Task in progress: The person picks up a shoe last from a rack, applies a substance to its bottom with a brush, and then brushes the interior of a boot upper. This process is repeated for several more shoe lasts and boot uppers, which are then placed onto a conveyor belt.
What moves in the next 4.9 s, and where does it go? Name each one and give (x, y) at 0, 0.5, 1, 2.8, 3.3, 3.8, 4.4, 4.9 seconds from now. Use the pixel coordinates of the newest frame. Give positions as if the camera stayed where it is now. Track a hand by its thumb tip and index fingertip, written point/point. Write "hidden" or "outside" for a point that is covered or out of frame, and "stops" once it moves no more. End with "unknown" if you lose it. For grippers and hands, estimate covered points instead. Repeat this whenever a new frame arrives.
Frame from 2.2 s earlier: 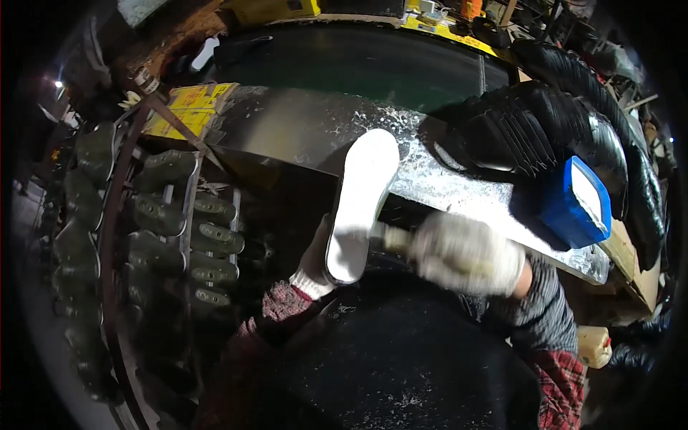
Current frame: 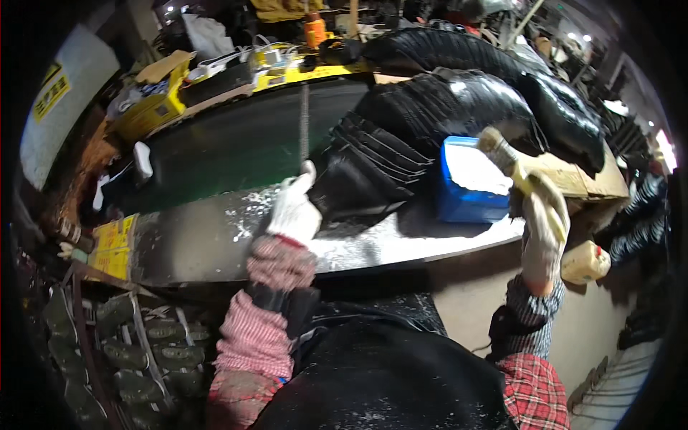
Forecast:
wooden-handled glue brush: (514, 169) (526, 191) (245, 235) (346, 262) (320, 265) (341, 277) (336, 278) (364, 237)
black boot upper: (346, 188) (229, 284) (236, 299) (185, 185) (145, 179) stops
green shoe last with white insole: (116, 312) (116, 312) (116, 312) (116, 312) (116, 312) (116, 312) (106, 322) (150, 358)
left hand: (312, 181)/(311, 172) (211, 321)/(204, 298) (248, 304)/(245, 292) (205, 207)/(203, 204) (127, 405)/(124, 395) (199, 346)/(186, 335) (108, 300)/(110, 315) (142, 367)/(159, 352)
right hand: (524, 201)/(520, 187) (541, 188)/(538, 187) (265, 235)/(261, 216) (358, 255)/(356, 254) (332, 258)/(330, 249) (353, 265)/(352, 263) (346, 273)/(350, 262) (377, 242)/(377, 225)

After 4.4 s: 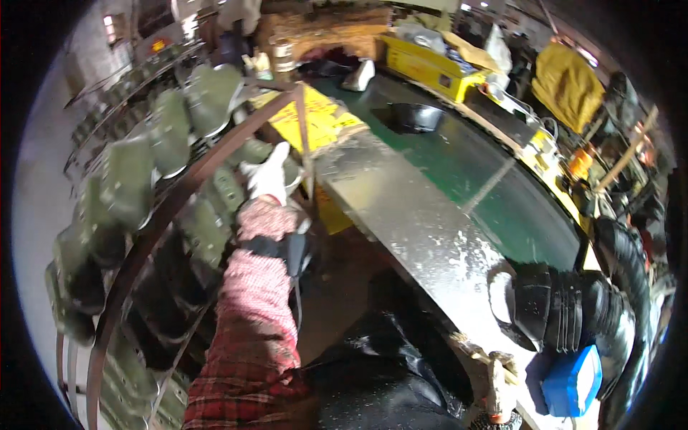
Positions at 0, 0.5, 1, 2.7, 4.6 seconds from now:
wooden-handled glue brush: (480, 358) (533, 360) (591, 395) (444, 390) (552, 377)
green shoe last with white insole: (254, 152) (281, 241) (437, 305) (427, 308) (397, 92)
left hand: (288, 146)/(263, 151) (271, 243)/(306, 254) (438, 303)/(458, 325) (401, 334)/(420, 327) (498, 243)/(503, 266)
right hand: (493, 364)/(497, 358) (537, 371)/(542, 360) (598, 394)/(594, 397) (452, 405)/(453, 389) (554, 391)/(560, 379)

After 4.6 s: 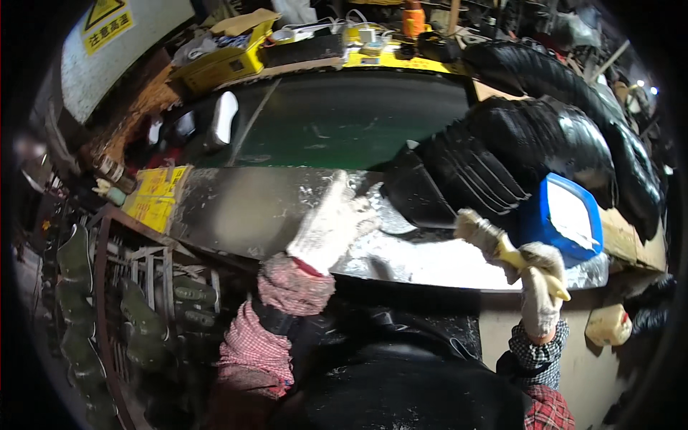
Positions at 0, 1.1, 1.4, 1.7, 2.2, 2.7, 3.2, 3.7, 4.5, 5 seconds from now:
wooden-handled glue brush: (510, 255) (404, 222) (409, 243) (250, 301) (393, 333) (409, 302) (440, 275) (420, 294) (608, 223) (591, 245)
black boot upper: (406, 196) (299, 264) (263, 268) (305, 235) (304, 253) (286, 252) (213, 127) stops
green shoe last with white insole: (140, 312) (140, 312) (140, 312) (140, 312) (140, 312) (140, 312) (140, 312) (134, 308) (251, 262) (312, 281)
left hand: (326, 173)/(355, 185) (294, 276)/(298, 257) (268, 276)/(269, 262) (312, 275)/(318, 276) (285, 274)/(296, 280) (285, 257)/(293, 244) (249, 192)/(266, 186) (140, 310)/(125, 320) (210, 330)/(244, 299) (277, 319)/(332, 329)
right hand: (527, 269)/(525, 250) (422, 240)/(421, 206) (411, 222)/(399, 219) (251, 319)/(241, 289) (422, 313)/(416, 309) (432, 316)/(424, 298) (456, 284)/(455, 272) (443, 295)/(438, 287) (623, 226)/(617, 221) (603, 246)/(595, 239)

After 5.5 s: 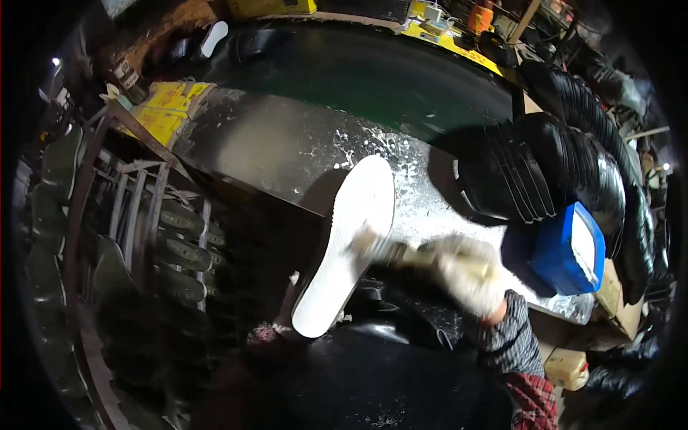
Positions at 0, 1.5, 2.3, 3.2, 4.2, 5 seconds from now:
wooden-handled glue brush: (409, 255) (391, 203) (545, 301) (579, 255) (282, 317) (449, 252)
green shoe last with white insole: (346, 245) (331, 247) (246, 42) stops
black boot upper: (478, 181) (478, 181) (478, 181) (295, 230) (332, 191) (307, 197)
left hand: (292, 266)/(343, 269) (276, 265)/(320, 267) (462, 163)/(460, 175) (298, 262)/(307, 247) (321, 222)/(329, 226) (312, 210)/(321, 198)
right hand: (436, 246)/(426, 239) (413, 241)/(402, 217) (545, 321)/(549, 306) (589, 264)/(584, 252) (288, 332)/(264, 298) (470, 252)/(455, 245)

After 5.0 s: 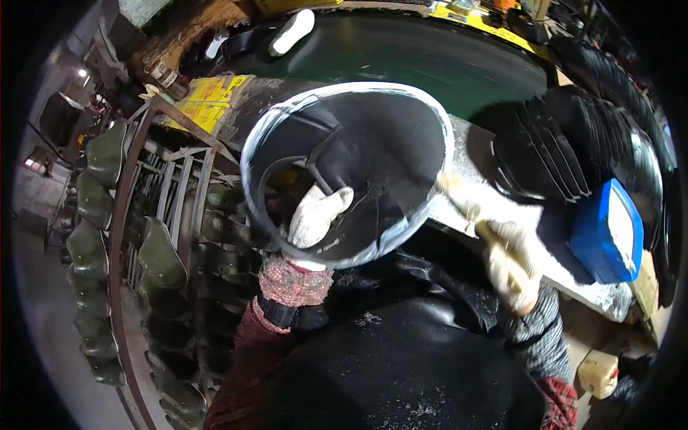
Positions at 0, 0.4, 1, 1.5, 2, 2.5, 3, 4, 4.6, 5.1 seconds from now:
wooden-handled glue brush: (480, 226) (478, 234) (441, 225) (549, 278) (635, 249) (438, 168) (442, 135) (402, 269) (482, 162) (470, 180)
black boot upper: (346, 174) (285, 42) stops
green shoe last with white insole: (161, 256) (161, 256) (161, 256) (181, 223) (375, 192) (377, 211) (396, 220) (392, 218) (392, 229) (381, 217)
left hand: (348, 184)/(357, 173) (345, 76)/(362, 75) (135, 310)/(126, 298) (162, 257)/(180, 234) (319, 225)/(365, 227) (328, 233)/(378, 247) (333, 235)/(381, 243) (329, 233)/(370, 242) (334, 246)/(368, 249) (331, 236)/(368, 242)
right hand: (500, 227)/(487, 220) (491, 252)/(494, 234) (469, 236)/(459, 225) (556, 261)/(553, 249) (645, 250)/(640, 251) (444, 172)/(442, 164) (444, 142)/(441, 144) (440, 267)/(435, 249) (475, 171)/(466, 154) (468, 209)/(466, 184)

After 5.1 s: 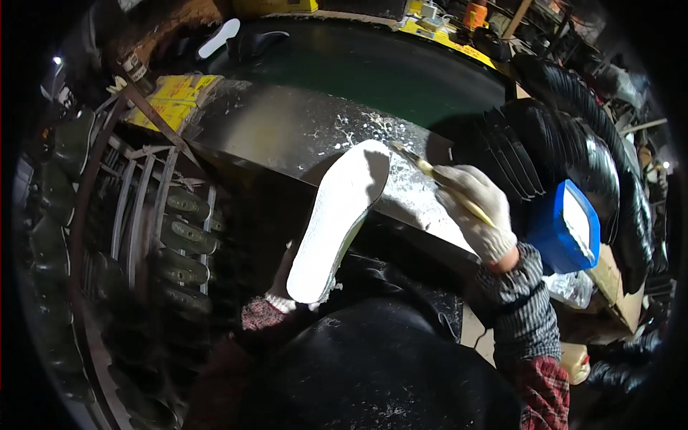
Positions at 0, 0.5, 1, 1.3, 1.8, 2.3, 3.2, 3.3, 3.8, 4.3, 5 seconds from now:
wooden-handled glue brush: (439, 180) (380, 177) (494, 218) (562, 250) (605, 237) (590, 267) (324, 148) (302, 244) (487, 206) (466, 220) (430, 235)
green shoe last with white insole: (339, 220) (323, 212) (286, 85) (280, 37) stops
black boot upper: (473, 150) (473, 150) (473, 150) (473, 150) (484, 154) (252, 203) (342, 162) (350, 146) (338, 174) (338, 84) (276, 50)
left hand: (292, 238)/(330, 244) (277, 229)/(317, 229) (264, 101)/(282, 107) (446, 149)/(452, 153) (446, 95)/(438, 116) (258, 239)/(252, 217) (341, 193)/(350, 179) (332, 185)/(340, 180) (318, 184)/(324, 178) (337, 116)/(329, 105) (115, 301)/(99, 312)
right hand: (436, 206)/(435, 183) (391, 184)/(384, 172) (496, 231)/(498, 213) (570, 270)/(570, 255) (610, 228)/(606, 232) (600, 268)/(597, 268) (319, 159)/(316, 135) (303, 261)/(297, 223) (497, 210)/(489, 202) (476, 234)/(476, 221) (454, 237)/(448, 225)

